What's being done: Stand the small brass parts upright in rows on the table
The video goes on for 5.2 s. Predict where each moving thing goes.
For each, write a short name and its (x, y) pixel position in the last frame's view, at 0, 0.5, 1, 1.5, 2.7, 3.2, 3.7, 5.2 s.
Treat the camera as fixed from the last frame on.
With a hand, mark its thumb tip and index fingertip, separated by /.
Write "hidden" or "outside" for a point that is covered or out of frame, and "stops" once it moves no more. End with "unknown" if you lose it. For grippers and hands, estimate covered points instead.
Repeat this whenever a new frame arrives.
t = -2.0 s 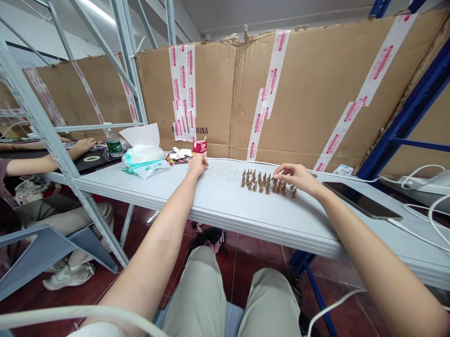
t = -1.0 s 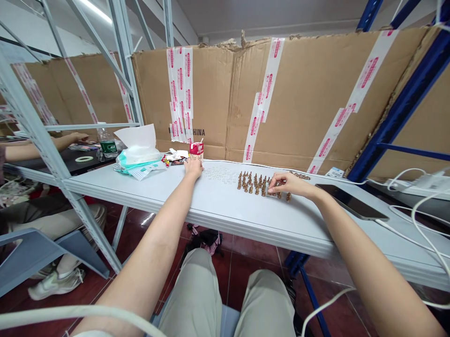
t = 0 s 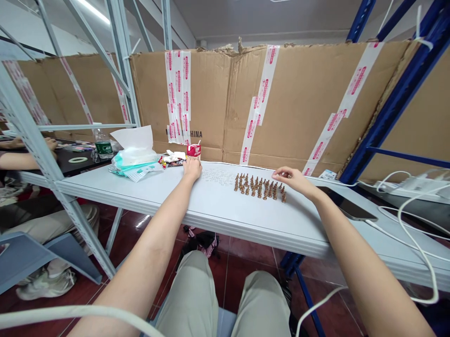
small brass part: hidden hidden (297, 181) (282, 177) (264, 159) (258, 163) (256, 166) (261, 168)
left hand: (200, 165)/(200, 164) (204, 163)/(204, 165) (206, 164)/(206, 166) (206, 165)/(207, 167) (261, 165)/(260, 157) (260, 166)/(257, 164) (259, 167)/(255, 166) (261, 172)/(255, 171)
right hand: (275, 178)/(275, 178) (300, 183)/(297, 176) (301, 182)/(298, 182) (287, 181)/(282, 176) (267, 159)/(264, 161) (262, 162)/(258, 162) (259, 163)/(258, 166) (261, 165)/(261, 175)

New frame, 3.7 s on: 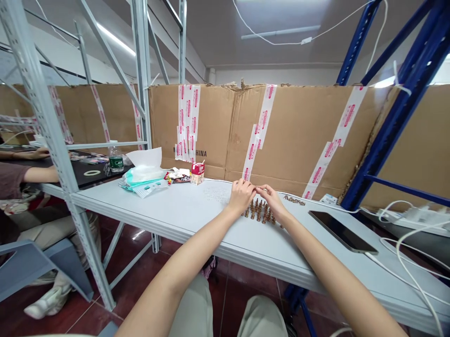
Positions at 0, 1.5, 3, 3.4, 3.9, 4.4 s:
right hand: (258, 187)/(257, 189) (260, 189)/(260, 198) stops

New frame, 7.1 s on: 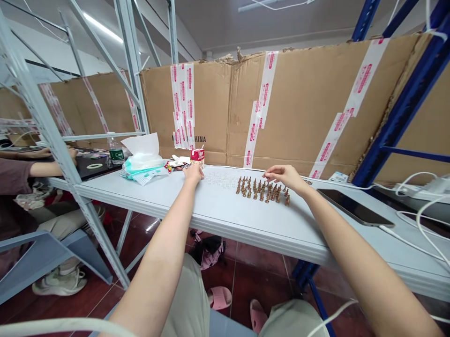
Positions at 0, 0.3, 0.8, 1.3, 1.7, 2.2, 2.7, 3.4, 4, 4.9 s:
small brass part: (264, 176) (268, 181) (273, 195) (273, 201) stops
small brass part: hidden hidden hidden hidden hidden hidden (307, 185) (256, 172) (256, 177) (255, 173)
left hand: (202, 179)/(203, 177) (201, 179)/(201, 176) (200, 177)/(200, 175) (195, 168)/(196, 168) (196, 168)/(197, 167) (206, 166)/(206, 164) (210, 165)/(210, 166) (253, 179)/(254, 176) (251, 178)/(250, 178) (253, 178)/(250, 176)
right hand: (265, 175)/(265, 176) (267, 182)/(268, 183) (275, 196)/(274, 196) (274, 201)/(273, 200) (276, 202)/(272, 199) (313, 184)/(312, 172) (308, 188)/(304, 186) (257, 180)/(254, 172) (256, 179)/(257, 184) (257, 174)/(261, 182)

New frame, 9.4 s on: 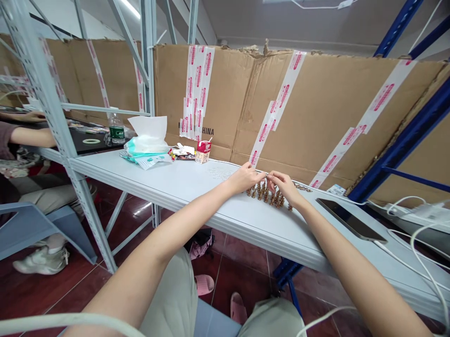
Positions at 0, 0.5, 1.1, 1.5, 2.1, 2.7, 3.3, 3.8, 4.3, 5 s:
left hand: (262, 179)/(259, 177) (265, 179)/(259, 177) (265, 179)/(261, 176) (267, 182)/(261, 175) (264, 179)/(260, 179) (262, 177)/(259, 178) (261, 178)/(257, 178) (258, 176)/(255, 176) (209, 161)/(208, 160) (205, 166)/(206, 164)
right hand: (266, 174)/(270, 183) (268, 174)/(270, 181) (268, 174)/(269, 181) (269, 175)/(269, 181) (268, 174)/(269, 182) (274, 171)/(275, 179) (271, 173)/(270, 181) (266, 180)/(264, 177) (273, 174)/(272, 174) (269, 179)/(269, 179)

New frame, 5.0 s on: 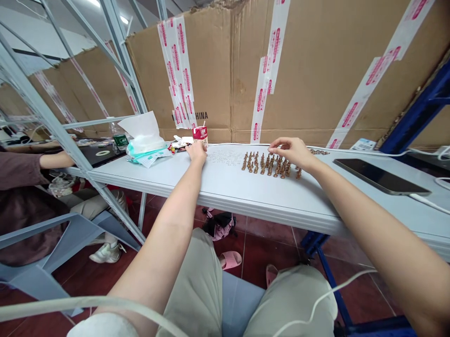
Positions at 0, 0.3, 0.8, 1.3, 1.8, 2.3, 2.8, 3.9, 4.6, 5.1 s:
small brass part: (270, 152) (270, 153) (286, 150) (293, 170) (289, 173) stops
small brass part: hidden hidden hidden hidden hidden hidden (315, 154) (279, 145) (264, 145) (260, 145)
left hand: (204, 153)/(206, 151) (204, 153)/(205, 151) (200, 146)/(202, 147) (203, 145)/(205, 145) (206, 146)/(206, 146) (207, 147)/(208, 147) (211, 147)/(210, 147) (249, 151)/(249, 141) (264, 151)/(261, 150) (261, 149)/(256, 149)
right hand: (267, 150)/(270, 150) (268, 152)/(270, 153) (285, 147)/(288, 149) (292, 169)/(294, 169) (289, 164)/(288, 163) (327, 154)/(320, 147) (320, 154)/(316, 155) (279, 142)/(278, 141) (264, 147)/(266, 150) (261, 143)/(266, 155)

